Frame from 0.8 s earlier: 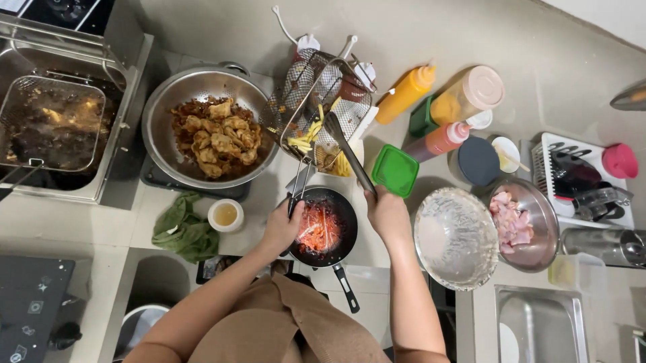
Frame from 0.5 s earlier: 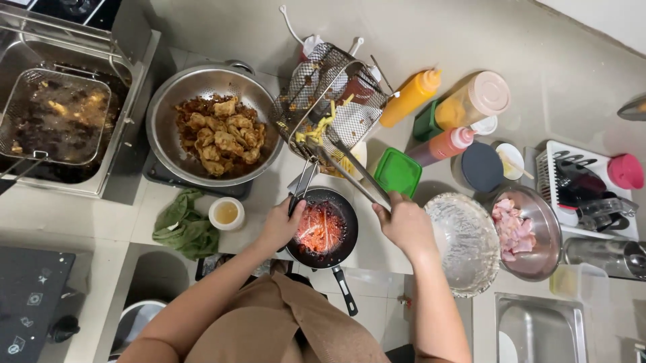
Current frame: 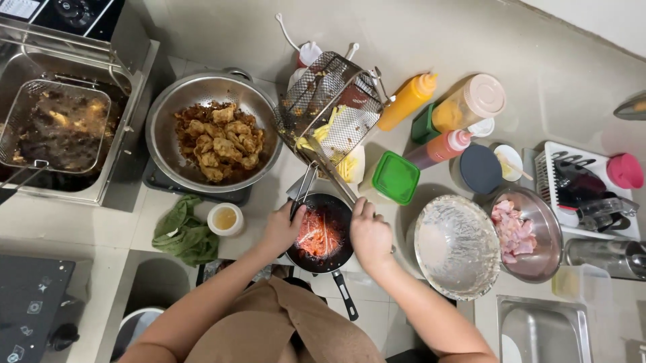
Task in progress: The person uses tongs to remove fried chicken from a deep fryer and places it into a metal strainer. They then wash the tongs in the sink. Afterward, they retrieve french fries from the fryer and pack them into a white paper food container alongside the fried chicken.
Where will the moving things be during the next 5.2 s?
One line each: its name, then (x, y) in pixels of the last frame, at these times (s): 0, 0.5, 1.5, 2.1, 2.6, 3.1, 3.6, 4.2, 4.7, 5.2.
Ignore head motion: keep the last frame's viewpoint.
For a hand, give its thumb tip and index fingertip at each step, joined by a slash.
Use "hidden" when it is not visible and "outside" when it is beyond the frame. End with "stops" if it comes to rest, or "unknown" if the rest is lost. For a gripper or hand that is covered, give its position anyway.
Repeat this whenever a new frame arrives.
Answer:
wire mesh fryer basket: (331, 106) (319, 114) (309, 108) (326, 109) (331, 110) (326, 111) (308, 108) (334, 113) (328, 107) (302, 106)
metal tongs: (332, 174) (338, 171) (371, 182) (350, 169) (344, 184) (339, 186) (365, 194) (341, 194) (337, 192) (373, 192)
french fries: (316, 138) (311, 138) (303, 128) (313, 134) (318, 144) (310, 139) (300, 134) (321, 145) (316, 139) (300, 129)
right hand: (362, 215)/(365, 200) (362, 210)/(369, 202) (379, 214)/(391, 218) (346, 191)/(348, 204) (353, 206)/(351, 216) (347, 209)/(343, 220) (368, 216)/(369, 226) (345, 212)/(347, 224) (347, 214)/(344, 225) (379, 221)/(374, 230)

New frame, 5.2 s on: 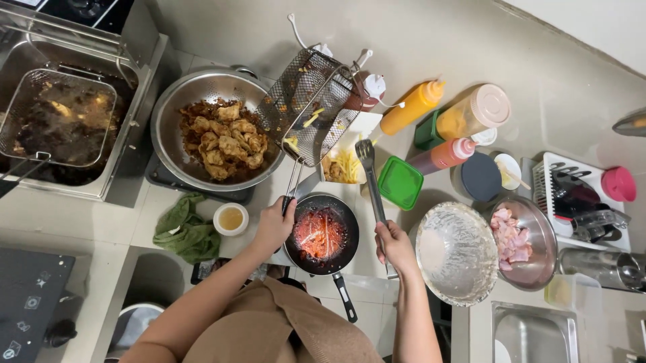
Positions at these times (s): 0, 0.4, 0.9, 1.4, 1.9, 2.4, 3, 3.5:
wire mesh fryer basket: (308, 105) (324, 106) (345, 119) (340, 111) (322, 111) (323, 112) (336, 117) (315, 105)
metal tongs: (374, 195) (377, 191) (351, 182) (350, 173) (382, 181) (364, 196) (340, 186) (371, 198)
french fries: (305, 128) (314, 127) (329, 147) (327, 138) (316, 127) (317, 127) (328, 144) (345, 164)
left hand: (294, 201)/(288, 215) (299, 203)/(290, 217) (305, 212)/(294, 223) (306, 210)/(299, 219) (295, 204)/(291, 219) (296, 204)/(290, 219) (306, 213)/(297, 223) (296, 204)/(289, 216)
right hand: (380, 224)/(374, 232) (379, 224)/(389, 231) (373, 216)/(383, 207) (379, 211)/(380, 202) (388, 219)/(396, 222) (368, 222)/(376, 229) (342, 207)/(340, 220) (370, 221)/(368, 234)

